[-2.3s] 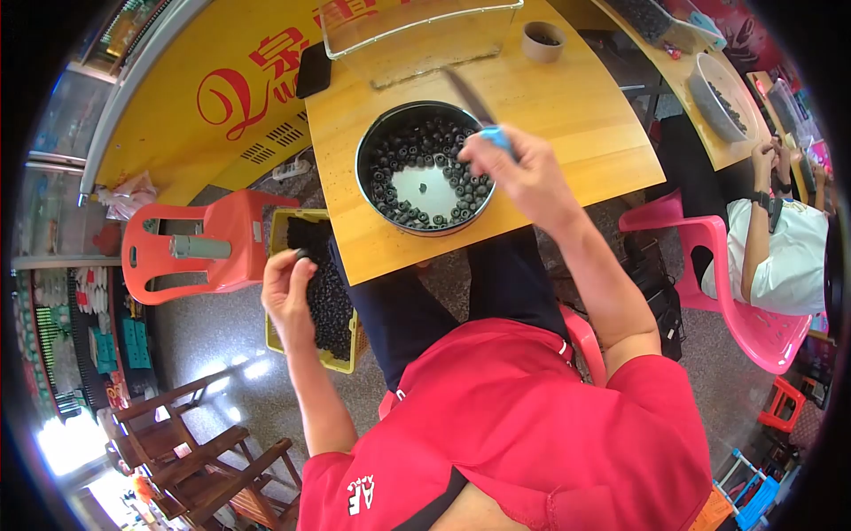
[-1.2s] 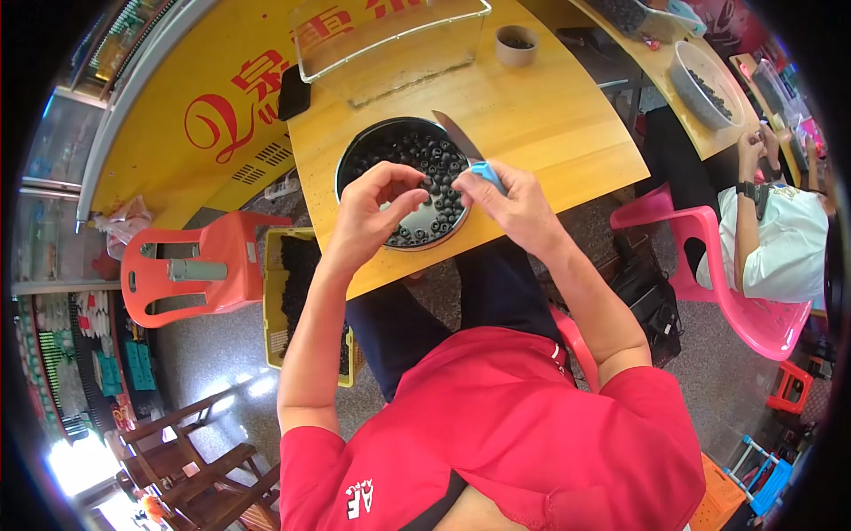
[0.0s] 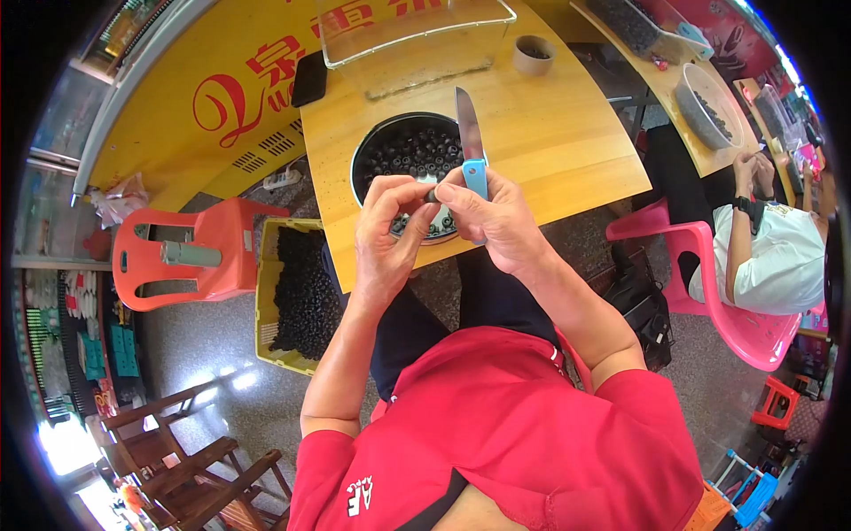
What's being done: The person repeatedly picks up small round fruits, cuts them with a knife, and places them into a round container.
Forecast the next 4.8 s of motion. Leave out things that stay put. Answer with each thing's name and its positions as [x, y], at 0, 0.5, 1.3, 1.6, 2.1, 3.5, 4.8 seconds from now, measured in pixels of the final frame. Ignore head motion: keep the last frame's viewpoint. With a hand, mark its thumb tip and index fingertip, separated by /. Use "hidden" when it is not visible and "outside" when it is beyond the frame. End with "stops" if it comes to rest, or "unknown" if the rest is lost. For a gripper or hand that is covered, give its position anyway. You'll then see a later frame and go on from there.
knife with blue handle: [472, 150] [437, 194] [437, 196] [443, 171] [443, 166] [482, 154] [460, 157]
small dark round fruit: [432, 195] [418, 197] [422, 199] [414, 204] [416, 213] hidden hidden
small dark round fruit: hidden hidden hidden hidden hidden [448, 193] [429, 205]
left hand: [435, 210]/[428, 191] [420, 205]/[415, 195] [417, 206]/[421, 195] [412, 215]/[413, 204] [407, 221]/[406, 209] [442, 202]/[441, 190] [426, 215]/[428, 204]
right hand: [448, 187]/[447, 195] [451, 209]/[454, 192] [455, 202]/[455, 186] [446, 196]/[450, 195] [446, 190]/[437, 209] [470, 190]/[461, 192] [447, 195]/[443, 204]

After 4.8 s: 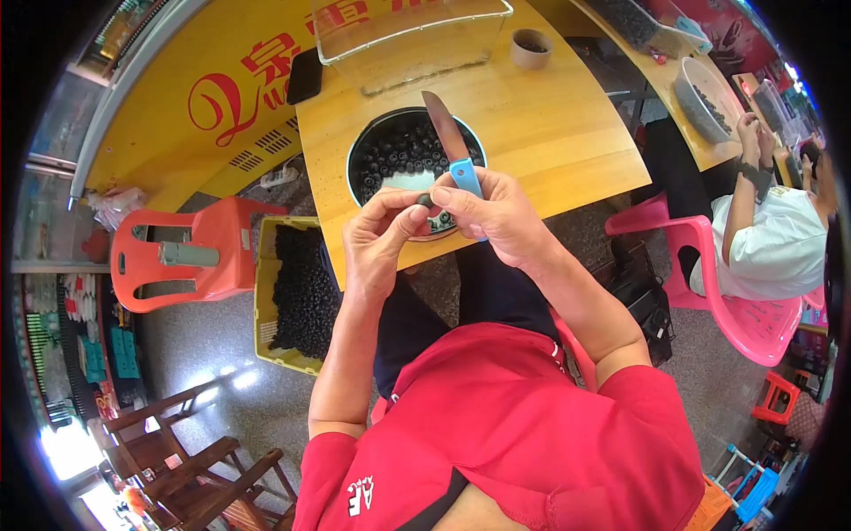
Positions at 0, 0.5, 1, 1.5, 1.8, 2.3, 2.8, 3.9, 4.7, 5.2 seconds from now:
knife with blue handle: [456, 151] [431, 199] [450, 176] [450, 157] [494, 129] [519, 138] [522, 141] [457, 145] [437, 195] [439, 177]
small dark round fruit: [425, 200] [420, 199] [410, 206] [425, 205] [333, 211] hidden hidden hidden hidden hidden
small dark round fruit: hidden hidden hidden hidden hidden hidden [450, 175] [428, 195] [424, 192] [418, 203]
left hand: [423, 211]/[425, 199] [419, 205]/[420, 196] [409, 215]/[412, 204] [422, 214]/[421, 200] [338, 223]/[332, 213] [348, 217]/[348, 209] [444, 183]/[445, 169] [426, 209]/[425, 194] [420, 203]/[422, 188] [414, 210]/[418, 198]
right hand: [444, 190]/[440, 200] [450, 210]/[455, 196] [455, 192]/[462, 185] [441, 188]/[433, 204] [481, 158]/[474, 171] [510, 158]/[505, 170] [512, 163]/[506, 175] [442, 186]/[440, 191] [454, 209]/[459, 192] [460, 192]/[467, 181]

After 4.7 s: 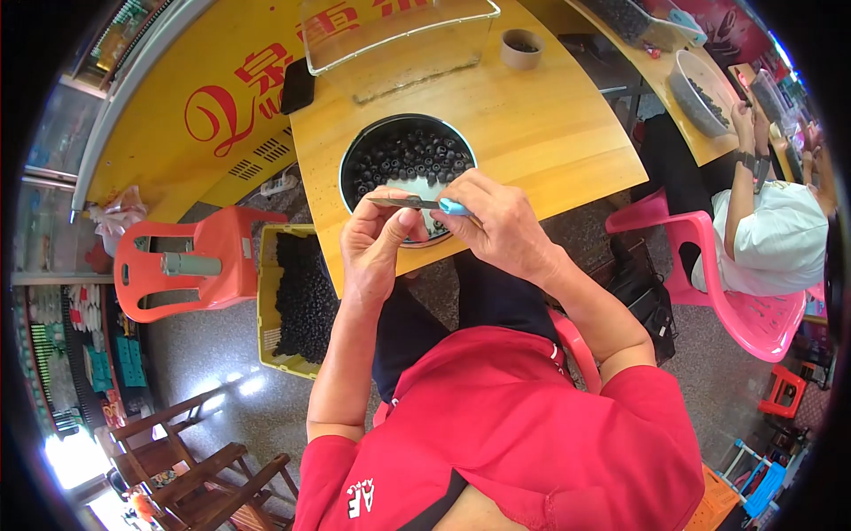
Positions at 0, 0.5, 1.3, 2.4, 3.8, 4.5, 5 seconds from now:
knife with blue handle: [425, 204] [428, 185] [412, 190] [416, 194] [501, 149] [460, 155] [455, 155]
small dark round fruit: [412, 202] [405, 213] [401, 212] [388, 220] hidden hidden hidden
small dark round fruit: hidden hidden hidden hidden [403, 204] [421, 188] [425, 212]
left hand: [408, 213]/[410, 198] [401, 220]/[406, 208] [399, 225]/[398, 211] [386, 230]/[386, 218] [382, 221]/[388, 216] [421, 196]/[418, 184] [428, 222]/[427, 203]
right hand: [443, 218]/[447, 200] [450, 200]/[456, 188] [421, 220]/[423, 211] [429, 216]/[435, 206] [493, 170]/[494, 183] [438, 199]/[434, 187] [434, 205]/[436, 207]

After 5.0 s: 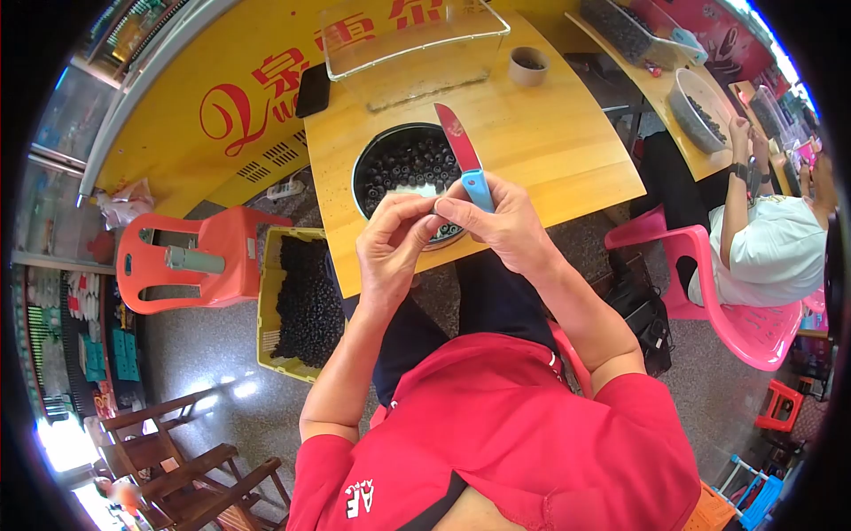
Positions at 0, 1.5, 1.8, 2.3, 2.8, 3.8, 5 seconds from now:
knife with blue handle: [467, 159] [440, 184] [442, 174] [514, 148] [506, 161] [453, 158] [434, 206]
small dark round fruit: [436, 211] [418, 210] [424, 216] [306, 268] hidden hidden hidden
small dark round fruit: hidden hidden hidden hidden [403, 208] [431, 204] [422, 203]
left hand: [437, 222]/[437, 203] [415, 222]/[417, 206] [422, 227]/[421, 210] [310, 278]/[303, 268] [390, 215]/[390, 207] [431, 213]/[426, 188] [419, 211]/[417, 199]
right hand: [445, 204]/[447, 206] [446, 206]/[451, 207] [437, 204]/[432, 215] [503, 172]/[500, 183] [501, 180]/[503, 191] [437, 195]/[440, 199] [452, 217]/[457, 200]

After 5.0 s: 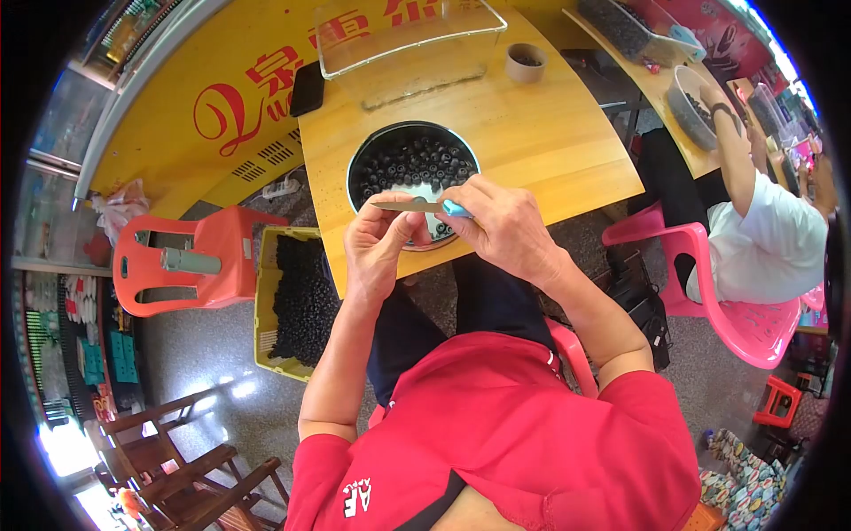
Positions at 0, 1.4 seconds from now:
knife with blue handle: [429, 207] [443, 169]
right hand: [449, 218]/[453, 201] [437, 204]/[433, 215]

